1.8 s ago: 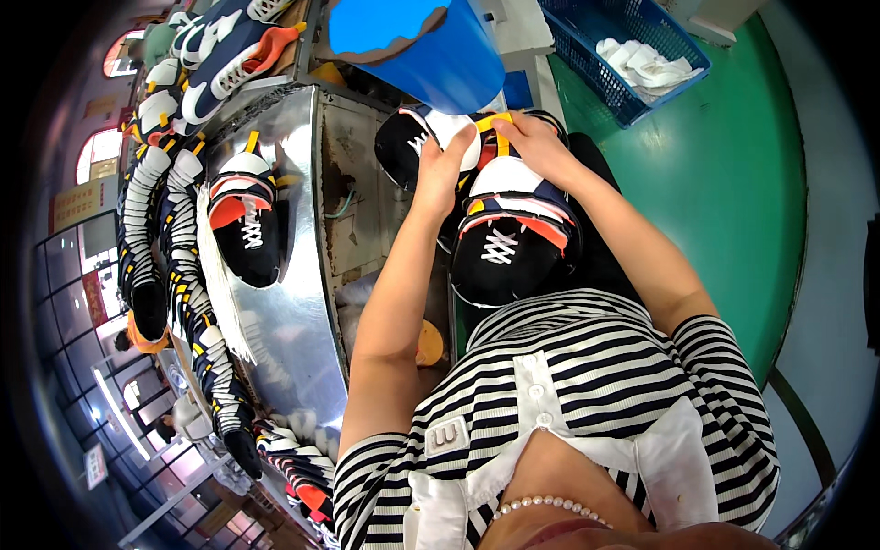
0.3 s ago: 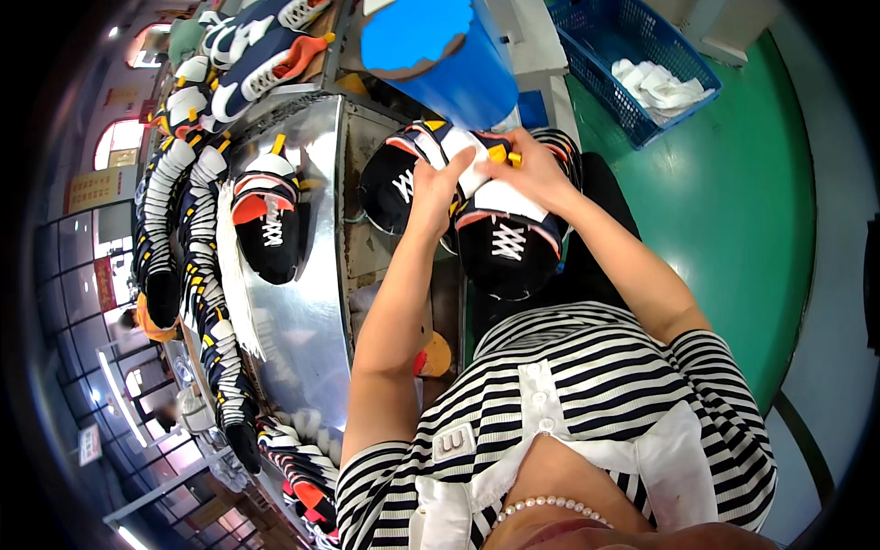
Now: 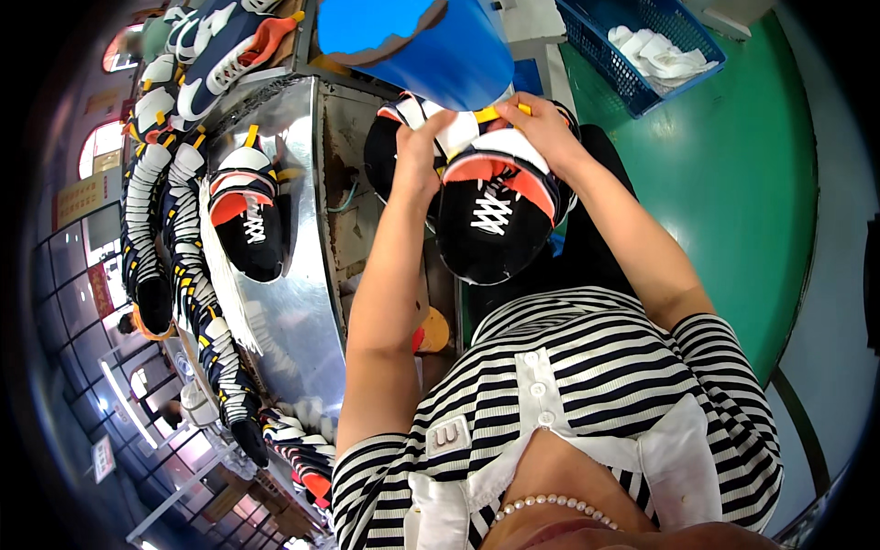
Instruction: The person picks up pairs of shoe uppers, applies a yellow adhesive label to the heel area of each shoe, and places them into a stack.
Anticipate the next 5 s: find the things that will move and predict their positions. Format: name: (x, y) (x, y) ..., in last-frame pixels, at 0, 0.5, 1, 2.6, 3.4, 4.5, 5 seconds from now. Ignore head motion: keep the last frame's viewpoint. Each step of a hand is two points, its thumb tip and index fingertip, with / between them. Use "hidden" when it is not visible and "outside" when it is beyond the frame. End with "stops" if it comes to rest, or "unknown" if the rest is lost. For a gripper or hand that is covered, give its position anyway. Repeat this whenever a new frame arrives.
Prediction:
black and white shoe uppers with yellow tabs: (413, 146) (338, 199) (240, 243) (233, 211) stops
black and white shoe uppers with yellow tabs: (498, 206) (518, 195) (477, 236) (262, 311) (254, 280) stops
black and white shoe upper with yellow tab: hidden hidden hidden hidden (516, 268) (416, 202) (433, 137)
black and white shoe upper with yellow tab: hidden hidden hidden hidden hidden (555, 205) (528, 180)
left hand: (445, 113)/(448, 102) (335, 192)/(326, 173) (227, 188)/(233, 194) (262, 289)/(260, 276) (443, 243)/(459, 238) (434, 163)/(460, 162) (460, 111)/(467, 106)
right hand: (497, 104)/(492, 114) (545, 92)/(529, 114) (498, 148)/(490, 152) (566, 182)/(538, 146) (533, 178)/(508, 153) (550, 133)/(551, 118) (498, 103)/(500, 108)

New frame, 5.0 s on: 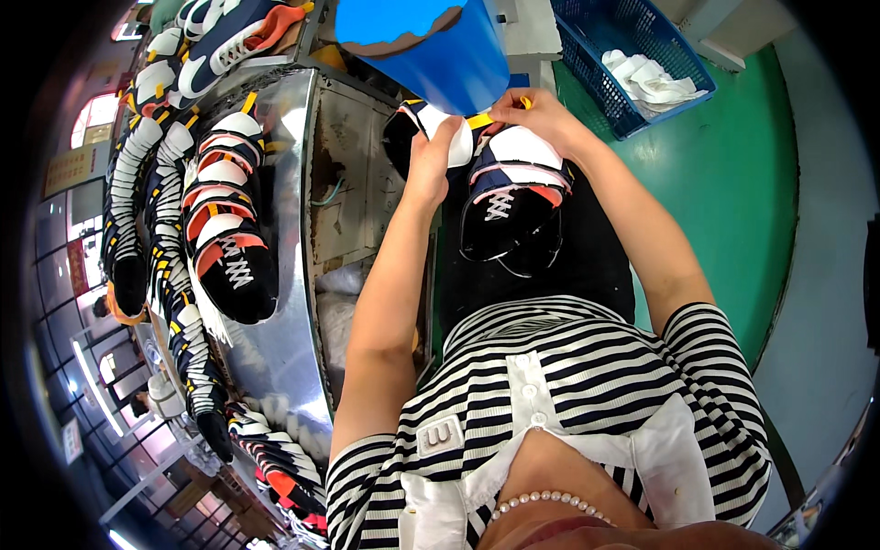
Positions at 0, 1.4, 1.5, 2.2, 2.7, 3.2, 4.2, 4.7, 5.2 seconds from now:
black and white shoe upper with yellow tab: (426, 140) (436, 144) (437, 143) (395, 201) (432, 138) (256, 339) (222, 271) stops
black and white shoe upper with yellow tab: (513, 190) (503, 189) (501, 185) (437, 163) (459, 128) (271, 311) (210, 224) (210, 224) hidden
black and white shoe upper with yellow tab: (533, 253) (533, 253) (533, 253) (533, 253) (533, 253) (508, 222) (420, 213) (439, 138) (296, 272)
left hand: (456, 117)/(462, 114) (443, 110)/(455, 104) (439, 108)/(453, 102) (454, 155)/(442, 145) (438, 101)/(447, 103) (254, 331)/(246, 311) (466, 165)/(477, 162) (454, 109)/(463, 104) (284, 260)/(289, 241)
right hand: (493, 114)/(494, 119) (497, 101)/(500, 110) (498, 97)/(501, 107) (498, 124)/(500, 129) (509, 83)/(508, 91) (520, 157)/(514, 137) (506, 142)/(505, 143) (500, 101)/(501, 108) (525, 160)/(522, 132)

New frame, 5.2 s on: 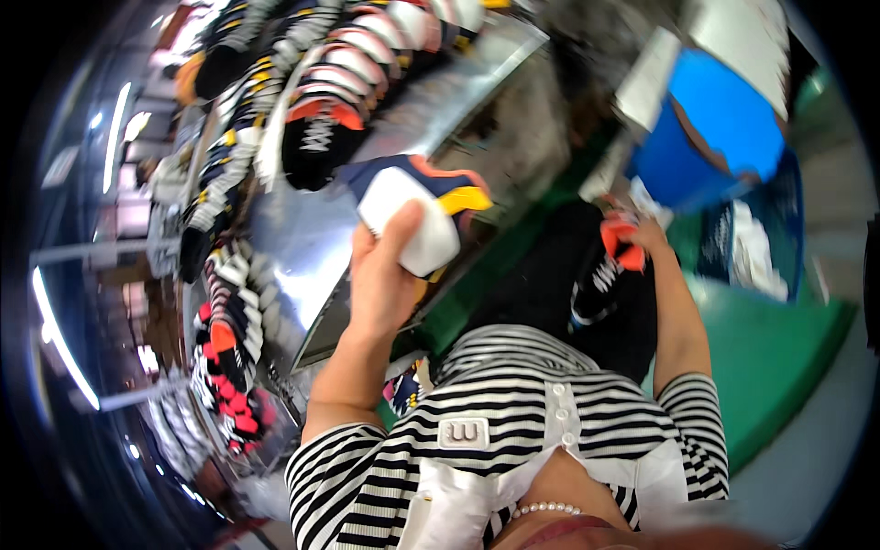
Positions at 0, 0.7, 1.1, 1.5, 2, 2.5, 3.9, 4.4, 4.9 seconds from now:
nested stack of black, white and coral shoe uppers: (360, 71) (360, 71) (360, 71) (360, 71) (360, 71) (360, 71) (336, 98) (326, 72) (315, 85)
black and white shoe upper with yellow tab: (408, 213) (295, 165) (295, 165) (295, 165) (295, 165) (295, 165) hidden hidden hidden
black and white shoe upper with yellow tab: (605, 272) (604, 273) (598, 277) (569, 202) (597, 194) (537, 250) (286, 183) (290, 129) (299, 134)
black and white shoe upper with yellow tab: hidden (663, 252) (652, 280) (615, 270) (615, 259) (586, 244) hidden hidden hidden
left hand: (412, 198)/(420, 180) (580, 261)/(596, 263) (630, 269)/(633, 279) (622, 217)/(620, 212) (614, 168)/(625, 173) (607, 256)/(605, 241) (308, 123)/(305, 131) (306, 92)/(300, 93) (261, 213)/(248, 195)
right hand: (619, 239)/(631, 214) (660, 260)/(692, 247) (687, 262)/(680, 261) (626, 225)/(636, 218) (656, 193)/(650, 197) (640, 230)/(634, 228) (426, 26)/outside (390, 15)/(397, 2) (343, 45)/(342, 30)

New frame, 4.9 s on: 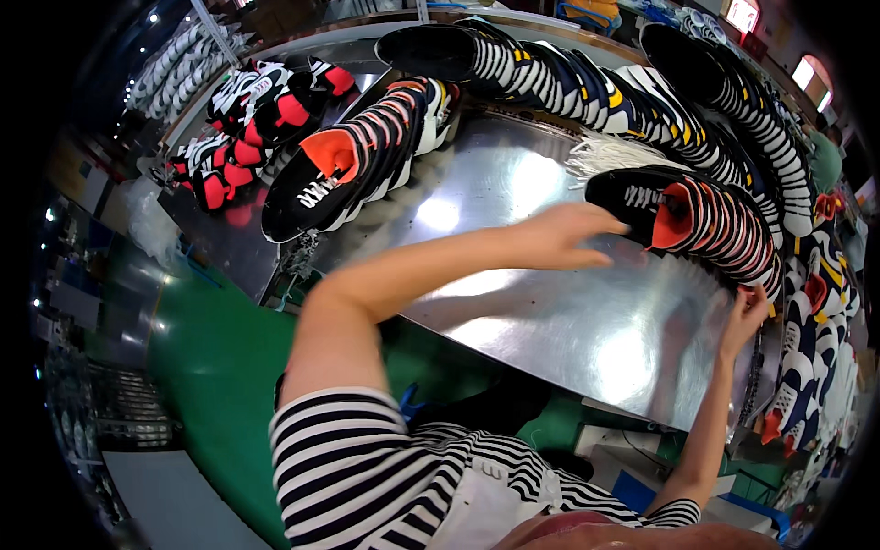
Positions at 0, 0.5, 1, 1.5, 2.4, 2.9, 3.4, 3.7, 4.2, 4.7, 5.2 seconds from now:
nested stack of black, navy and coral shoe uppers: (357, 154) (369, 163) (347, 202) (411, 327) (517, 522) (523, 540) (529, 527) (527, 537) stops
black and white shoe upper with yellow tab: hidden hidden hidden hidden hidden hidden (504, 527) (576, 537) (635, 499) (645, 514) (635, 514)
black and white shoe upper with yellow tab: hidden hidden hidden hidden hidden hidden hidden outside (586, 539) (590, 536) (594, 535)
left hand: (603, 255)/(619, 220) (344, 179)/(336, 129) (310, 189)/(316, 158) (353, 319)/(373, 302) (547, 539)/(562, 535) outside/(560, 546) outside/(528, 542) outside (642, 521)/(638, 508) (636, 546)/(637, 535) (652, 521)/(650, 513)
right hand: (744, 289)/(756, 284) (449, 103)/(468, 113) (412, 142)/(410, 146) (515, 307)/(509, 304) (547, 533)/(545, 523) outside/(555, 539) outside/(553, 539) outside (614, 544)/(618, 540) (621, 543)/(622, 540) (632, 540)/(626, 538)

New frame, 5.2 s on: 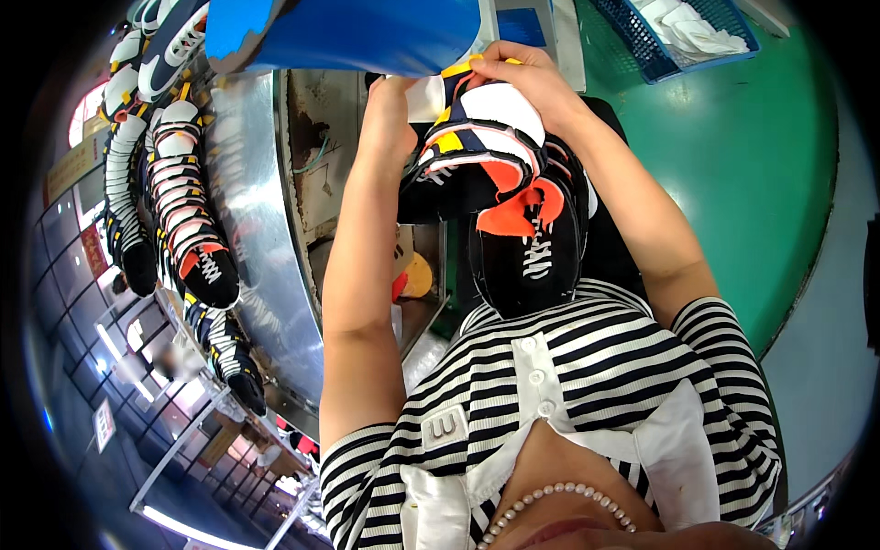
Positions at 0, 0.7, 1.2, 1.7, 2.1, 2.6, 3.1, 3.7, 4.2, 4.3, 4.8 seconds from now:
nested stack of black, navy and coral shoe uppers: (529, 236) (529, 236) (529, 236) (529, 236) (529, 236) (529, 236) (529, 236) (534, 207) (529, 186) (530, 199) (543, 231)
black and white shoe upper with yellow tab: (413, 103) (333, 213) (348, 158) (397, 116) (340, 227) (351, 152) (416, 99) (245, 349) (234, 297) (233, 298) (228, 302)
black and white shoe upper with yellow tab: (474, 151) (510, 111) (506, 154) (492, 140) (505, 120) (422, 98) (452, 81) (247, 296) (204, 263) (203, 267) hidden
left hand: (417, 57)/(428, 54) (360, 176)/(353, 154) (427, 115)/(415, 93) (427, 71)/(434, 56) (393, 160)/(383, 145) (438, 98)/(408, 77) (423, 76)/(430, 66) (251, 319)/(235, 289) (208, 252)/(204, 259) (213, 255)/(207, 258) (373, 277)/(442, 218)
right hand: (474, 62)/(478, 74) (591, 37)/(568, 52) (489, 100)/(504, 75) (479, 46)/(489, 62) (555, 33)/(545, 48) (486, 65)/(487, 63) (490, 37)/(486, 43) (538, 134)/(548, 116) (559, 179)/(553, 151) (556, 169)/(554, 145) (469, 159)/(495, 84)

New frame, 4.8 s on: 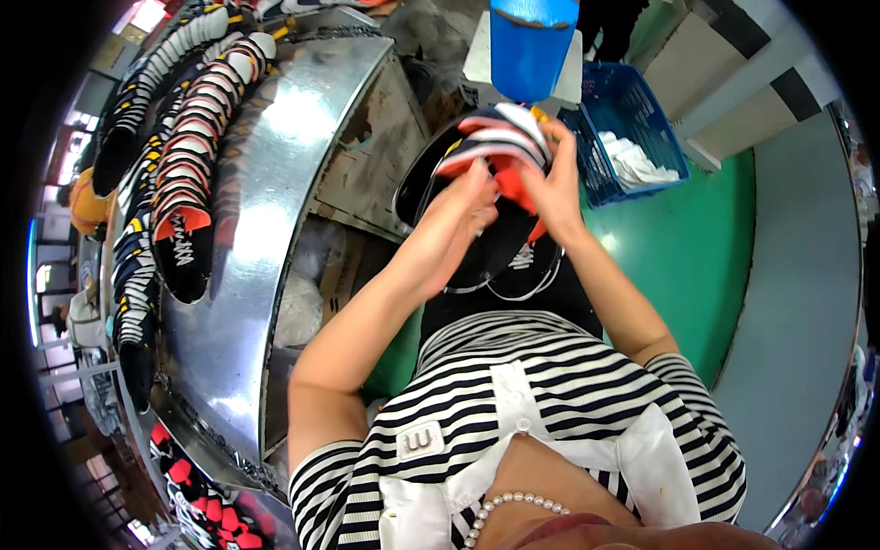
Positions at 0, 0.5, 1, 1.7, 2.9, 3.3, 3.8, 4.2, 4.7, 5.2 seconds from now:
nested stack of black, navy and coral shoe uppers: (523, 264) (523, 264) (523, 264) (523, 264) (512, 235) (499, 225) (479, 207) (527, 220) (513, 199) (521, 195)
black and white shoe upper with yellow tab: (454, 179) (419, 152) (465, 117) (459, 186) (198, 307) (173, 283) (191, 290) stops
black and white shoe upper with yellow tab: (506, 186) (501, 211) (498, 197) (497, 170) (203, 273) (167, 237) hidden hidden hidden hidden
black and white shoe upper with yellow tab: hidden hidden hidden hidden hidden hidden (440, 214) (426, 162) (452, 122) (427, 145)
left hand: (465, 178)/(497, 184) (438, 139)/(448, 148) (492, 131)/(491, 131) (474, 172)/(471, 174) (206, 265)/(198, 263) (192, 217)/(189, 222) (485, 169)/(504, 178) (455, 148)/(458, 151) (497, 127)/(494, 126) (433, 124)/(442, 127)
right hand: (512, 166)/(542, 130) (517, 155)/(515, 151) (512, 133)/(511, 137) (534, 135)/(526, 139) (529, 192)/(527, 168) (541, 194)/(563, 170) (504, 185)/(540, 148) (521, 166)/(524, 157) (515, 131)/(513, 134) (559, 129)/(553, 135)

